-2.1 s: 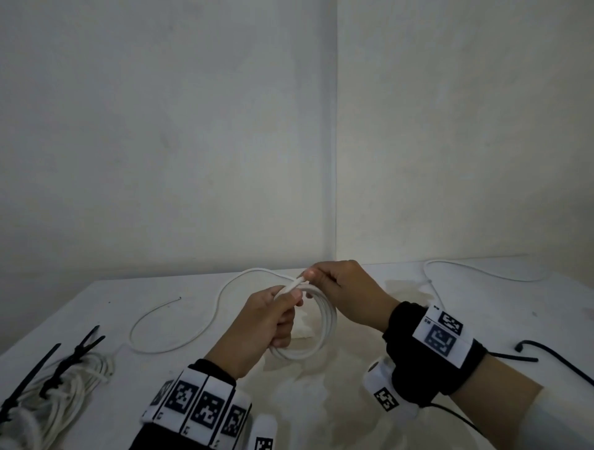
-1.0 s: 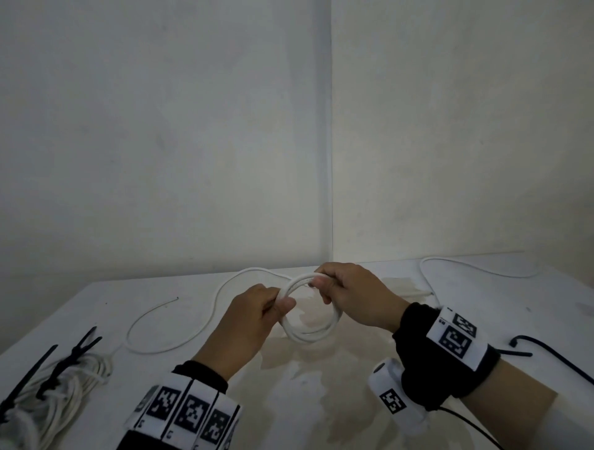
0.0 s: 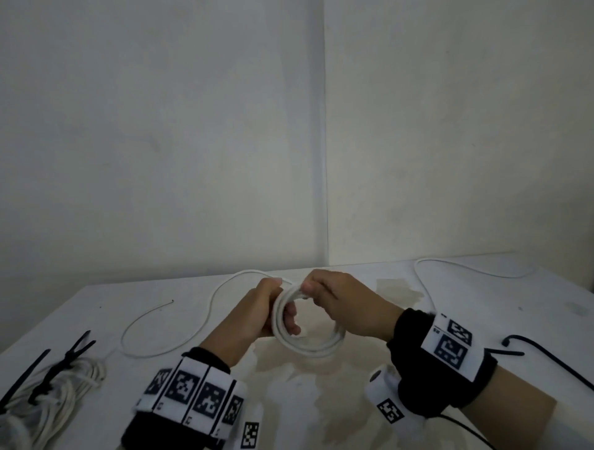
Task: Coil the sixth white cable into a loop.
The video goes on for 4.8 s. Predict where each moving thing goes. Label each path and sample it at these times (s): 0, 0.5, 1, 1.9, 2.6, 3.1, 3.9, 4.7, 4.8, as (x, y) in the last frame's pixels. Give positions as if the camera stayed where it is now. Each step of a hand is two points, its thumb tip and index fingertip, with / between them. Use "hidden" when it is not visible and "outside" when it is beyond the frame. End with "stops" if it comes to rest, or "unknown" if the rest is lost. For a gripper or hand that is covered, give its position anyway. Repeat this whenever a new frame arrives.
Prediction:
coiled white cable: (311, 349) (310, 346) (314, 350) (320, 347) (310, 348) (317, 349) (349, 350) (385, 347) (389, 353)
left hand: (278, 273)/(295, 312) (277, 278)/(295, 307) (297, 272)/(308, 303) (303, 286)/(299, 308) (305, 285)/(302, 302) (306, 287)/(302, 306) (332, 281)/(332, 308) (372, 289)/(375, 294) (388, 298)/(381, 292)
right hand: (298, 281)/(306, 299) (300, 283)/(302, 293) (314, 278)/(309, 296) (329, 285)/(316, 285) (313, 303)/(317, 318) (312, 294)/(305, 286) (360, 272)/(341, 290) (398, 276)/(396, 290) (401, 281)/(394, 293)

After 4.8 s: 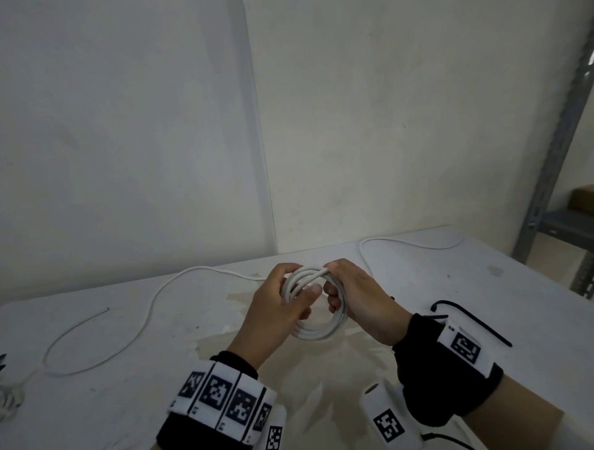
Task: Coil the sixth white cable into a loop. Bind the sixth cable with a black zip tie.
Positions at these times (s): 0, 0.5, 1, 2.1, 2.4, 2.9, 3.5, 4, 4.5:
coiled white cable: (318, 334) (335, 342) (342, 341) (293, 329) (266, 333) (251, 348) (248, 349) (262, 347) (267, 356)
black zip tie: (436, 316) (436, 316) (436, 316) (320, 262) (267, 309) (247, 329) (227, 337) (231, 305) (220, 307)
left hand: (315, 281)/(310, 275) (321, 274)/(326, 299) (327, 283)/(318, 303) (271, 281)/(271, 298) (248, 279)/(251, 280) (242, 286)/(256, 277) (240, 284)/(246, 282) (244, 284)/(248, 284) (239, 275)/(254, 296)
right hand: (328, 262)/(322, 275) (339, 271)/(330, 281) (379, 278)/(377, 277) (331, 261)/(325, 267) (282, 306)/(285, 301) (254, 294)/(260, 294) (259, 329)/(229, 322) (247, 297)/(241, 307) (249, 293)/(246, 309)

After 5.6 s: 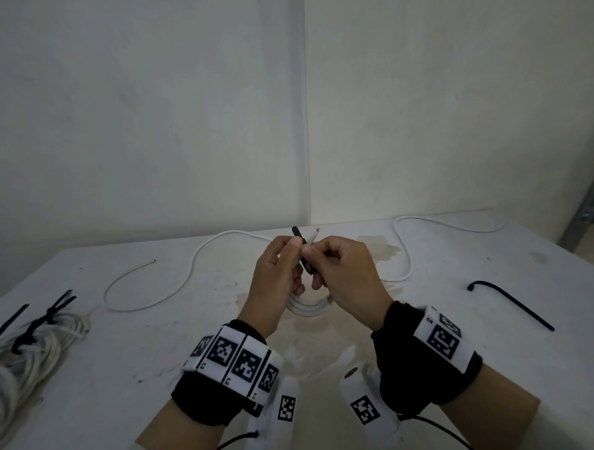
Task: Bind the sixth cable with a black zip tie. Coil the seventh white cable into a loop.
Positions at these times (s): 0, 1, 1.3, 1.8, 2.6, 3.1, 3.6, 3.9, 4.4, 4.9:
coiled white cable: (310, 309) (323, 334) (332, 334) (325, 330) (314, 334) (294, 322) (262, 328) (225, 340) (161, 360) (134, 362)
black zip tie: (303, 249) (314, 238) (325, 231) (324, 229) (314, 227) (279, 226) (249, 235) (204, 251) (148, 277) (120, 297)
left hand: (295, 239)/(306, 255) (311, 257)/(321, 274) (322, 257)/(331, 271) (325, 259)/(328, 272) (314, 259)/(314, 277) (284, 244)/(287, 263) (240, 277)/(243, 268) (200, 290)/(209, 282) (142, 310)/(150, 307) (104, 319)/(110, 315)
right hand: (301, 245)/(305, 261) (313, 244)/(314, 256) (321, 235)/(324, 247) (322, 235)/(323, 246) (305, 236)/(315, 249) (294, 243)/(285, 257) (272, 258)/(258, 260) (238, 276)/(227, 266) (173, 301)/(154, 296) (139, 322)/(135, 314)

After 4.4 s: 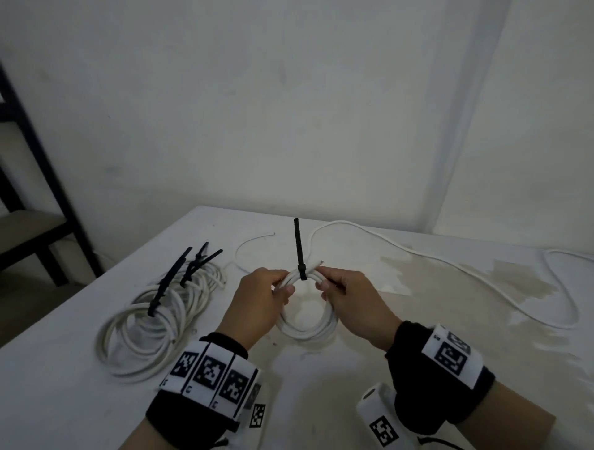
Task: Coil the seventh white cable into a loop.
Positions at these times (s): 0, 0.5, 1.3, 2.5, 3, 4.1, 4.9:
coiled white cable: (307, 333) (267, 326) hidden (238, 295) stops
black zip tie: (300, 251) (259, 260) hidden (252, 268) stops
long white cable: (436, 259) (436, 259) (436, 259) (403, 217) (449, 218) (425, 217) (406, 266)
left hand: (291, 280)/(294, 279) (244, 277)/(246, 274) (277, 262)/(276, 256) (360, 205)/(348, 220) (390, 204)/(392, 218) (348, 197)/(353, 200) (430, 222)/(443, 251)
right hand: (320, 279)/(302, 270) (275, 288)/(268, 280) (315, 257)/(300, 249) (440, 184)/(439, 190) (514, 197)/(529, 212) (473, 246)/(466, 246) (463, 213)/(470, 236)

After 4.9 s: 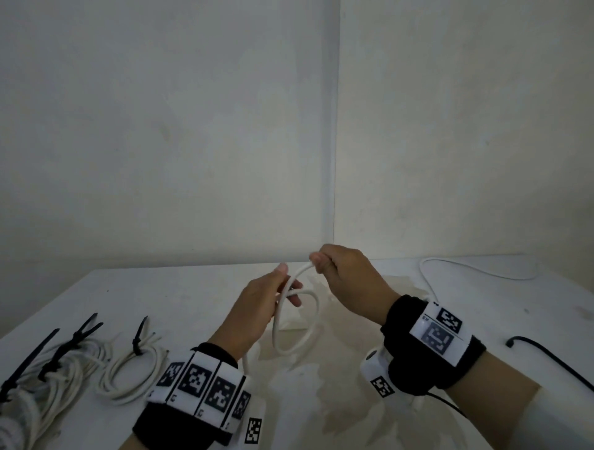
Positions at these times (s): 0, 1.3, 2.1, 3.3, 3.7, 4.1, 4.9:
long white cable: (306, 297) (335, 321) (336, 323) (332, 331) (336, 334) (332, 334) (332, 314)
left hand: (284, 264)/(303, 288) (303, 274)/(311, 277) (295, 271)/(314, 279) (302, 299)/(303, 285) (311, 289)/(317, 295) (301, 286)/(295, 295) (307, 283)/(321, 297)
right hand: (310, 251)/(320, 271) (326, 260)/(327, 284) (326, 269)/(316, 280) (337, 268)/(338, 290) (335, 264)/(338, 288) (332, 275)/(337, 301) (353, 258)/(350, 278)

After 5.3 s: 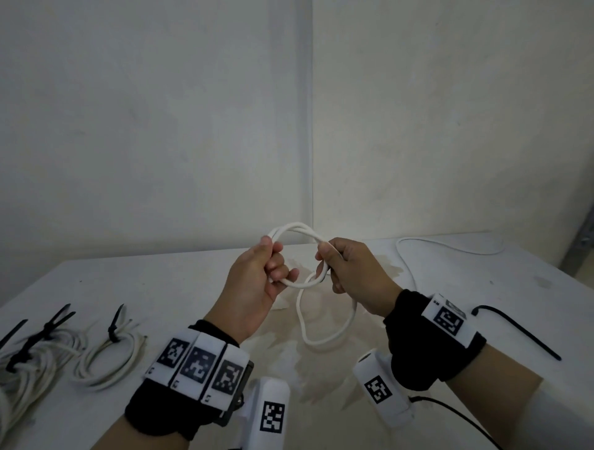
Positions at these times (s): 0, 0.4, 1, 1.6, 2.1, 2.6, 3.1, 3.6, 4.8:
long white cable: (304, 286) (304, 271) (268, 240) (267, 248) (302, 289) (273, 243) (254, 226) (248, 244) (305, 312)
left hand: (268, 235)/(284, 247) (248, 234)/(261, 248) (193, 226)/(206, 238) (253, 255)/(265, 273) (270, 255)/(282, 281) (221, 232)/(232, 247) (185, 212)/(200, 226) (204, 219)/(217, 233) (268, 254)/(274, 284)
right hand: (320, 240)/(319, 261) (317, 252)/(318, 266) (333, 253)/(333, 256) (260, 280)/(261, 283) (284, 250)/(286, 253) (316, 245)/(301, 243) (290, 295)/(283, 263) (272, 299)/(287, 303) (266, 271)/(287, 262)

